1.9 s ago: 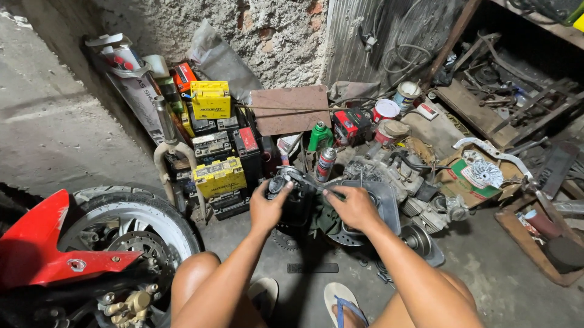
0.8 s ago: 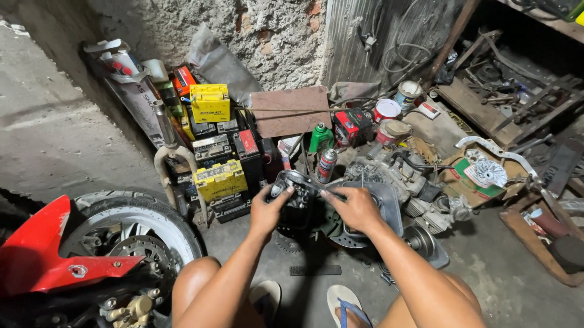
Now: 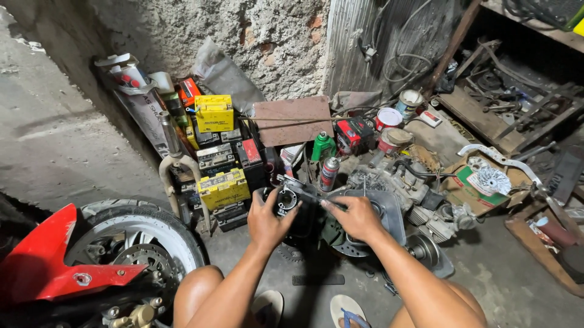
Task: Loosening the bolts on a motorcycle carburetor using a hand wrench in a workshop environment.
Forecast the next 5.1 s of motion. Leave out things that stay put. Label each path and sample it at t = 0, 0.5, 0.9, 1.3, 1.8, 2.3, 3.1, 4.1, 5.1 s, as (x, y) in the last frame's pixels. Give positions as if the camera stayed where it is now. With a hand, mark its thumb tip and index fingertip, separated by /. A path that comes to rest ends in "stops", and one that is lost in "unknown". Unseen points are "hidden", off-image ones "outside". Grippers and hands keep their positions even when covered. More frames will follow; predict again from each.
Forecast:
silver and black carburetor: (288, 199) (291, 200) (293, 203) (292, 203) (290, 200) (289, 200) (293, 203) (288, 196) (297, 181)
slim grey hand tool: (312, 194) (315, 193) (317, 197) (317, 197) (314, 197) (313, 198) (315, 199) (315, 196) (319, 179)
left hand: (296, 209)/(280, 190) (302, 213)/(287, 193) (305, 214)/(287, 197) (305, 215)/(288, 198) (301, 210)/(284, 198) (300, 209)/(284, 198) (306, 213)/(289, 202) (299, 202)/(283, 195) (309, 198)/(293, 174)
right hand: (327, 204)/(329, 202) (329, 203)/(328, 200) (330, 206)/(327, 205) (328, 207)/(326, 206) (326, 209)/(326, 207) (327, 209)/(328, 207) (330, 208)/(331, 206) (327, 204)/(328, 200) (333, 188)/(333, 188)

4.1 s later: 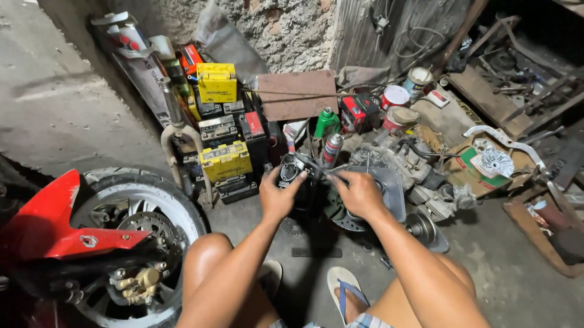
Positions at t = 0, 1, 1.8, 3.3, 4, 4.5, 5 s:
silver and black carburetor: (292, 170) (301, 155) (301, 156) (289, 152) (283, 152) (290, 153) (296, 150)
slim grey hand tool: (319, 170) (324, 153) (329, 179) (318, 150) (311, 151) (316, 154) (325, 152)
left hand: (303, 176)/(287, 169) (314, 172)/(298, 147) (312, 166)/(293, 151) (300, 161)/(280, 151) (296, 162)/(275, 149) (300, 166)/(282, 149) (307, 159)/(288, 146)
right hand: (331, 179)/(332, 176) (337, 163)/(337, 163) (336, 183)/(337, 177) (336, 162)/(337, 158) (327, 163)/(330, 161) (332, 163)/(333, 160) (342, 162)/(341, 161)

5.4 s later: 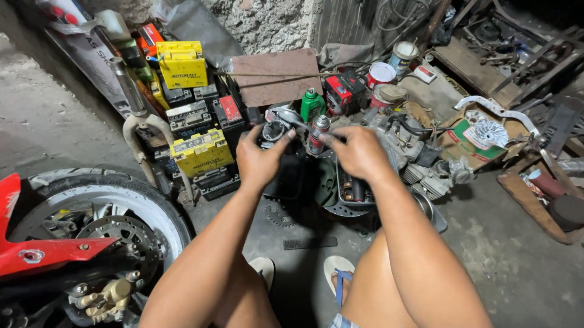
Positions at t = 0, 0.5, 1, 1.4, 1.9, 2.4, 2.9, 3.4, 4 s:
silver and black carburetor: (276, 128) (267, 129) (264, 128) (261, 128) (257, 124) (254, 121) (256, 122) (270, 126) (263, 127)
slim grey hand tool: (308, 128) (298, 124) (297, 123) (297, 130) (290, 126) (291, 122) stops
left hand: (292, 135)/(271, 128) (282, 131)/(265, 129) (267, 131)/(251, 130) (263, 129)/(249, 130) (258, 122)/(247, 124) (242, 119)/(240, 124) (243, 115)/(247, 120) (264, 120)/(259, 123) (268, 131)/(251, 128)
right hand: (325, 137)/(327, 137) (317, 133)/(317, 133) (317, 133)/(318, 133) (307, 137)/(308, 138) (307, 134)/(308, 134) (307, 133)/(306, 132) (311, 133)/(311, 132) (306, 131)/(306, 132) (313, 133)/(312, 131)

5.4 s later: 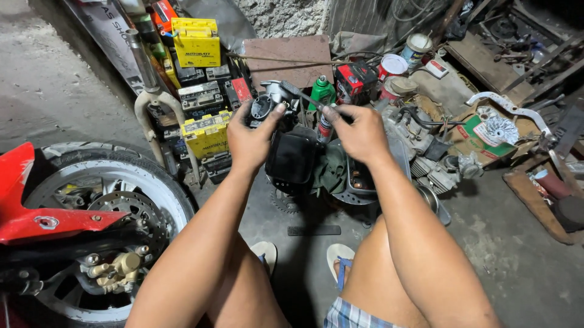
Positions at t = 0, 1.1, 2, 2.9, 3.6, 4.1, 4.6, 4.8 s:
silver and black carburetor: (271, 106) (280, 109) (284, 110) (273, 115) (288, 115) (288, 107) stops
slim grey hand tool: (310, 100) (309, 104) (332, 127) (327, 147) (336, 111) (343, 104) (343, 101) (330, 108)
left hand: (280, 109)/(261, 106) (289, 133)/(273, 103) (293, 125)/(273, 111) (262, 110)/(257, 118) (275, 104)/(283, 115) (272, 96)/(287, 107) (275, 98)/(292, 108) (272, 98)/(292, 109)
right hand: (328, 110)/(328, 115) (324, 118)/(322, 115) (346, 143)/(350, 139) (347, 156)/(345, 140) (357, 121)/(357, 127) (363, 117)/(363, 115) (359, 113)/(360, 112) (348, 117)/(347, 115)

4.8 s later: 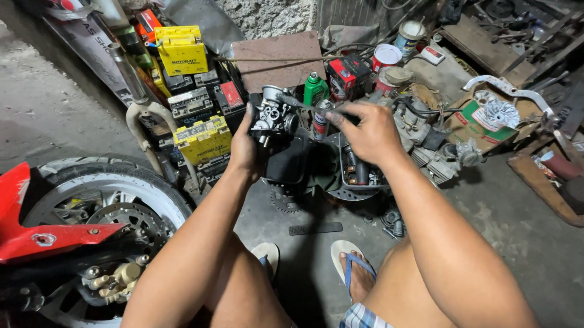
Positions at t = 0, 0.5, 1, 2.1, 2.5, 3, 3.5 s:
slim grey hand tool: (312, 108) (312, 102) (312, 104) (296, 113) (308, 108) (291, 114) (286, 120)
left hand: (252, 102)/(275, 111) (239, 101)/(267, 103) (237, 102)/(266, 104) (256, 110)/(264, 112) (257, 106)/(264, 109) (267, 102)/(261, 111) (267, 108)/(261, 115)
right hand: (330, 116)/(330, 113) (330, 112)/(331, 110) (330, 111)/(331, 110) (320, 118)/(324, 116) (330, 115)/(333, 123) (315, 135)/(313, 132) (297, 138)/(306, 142)

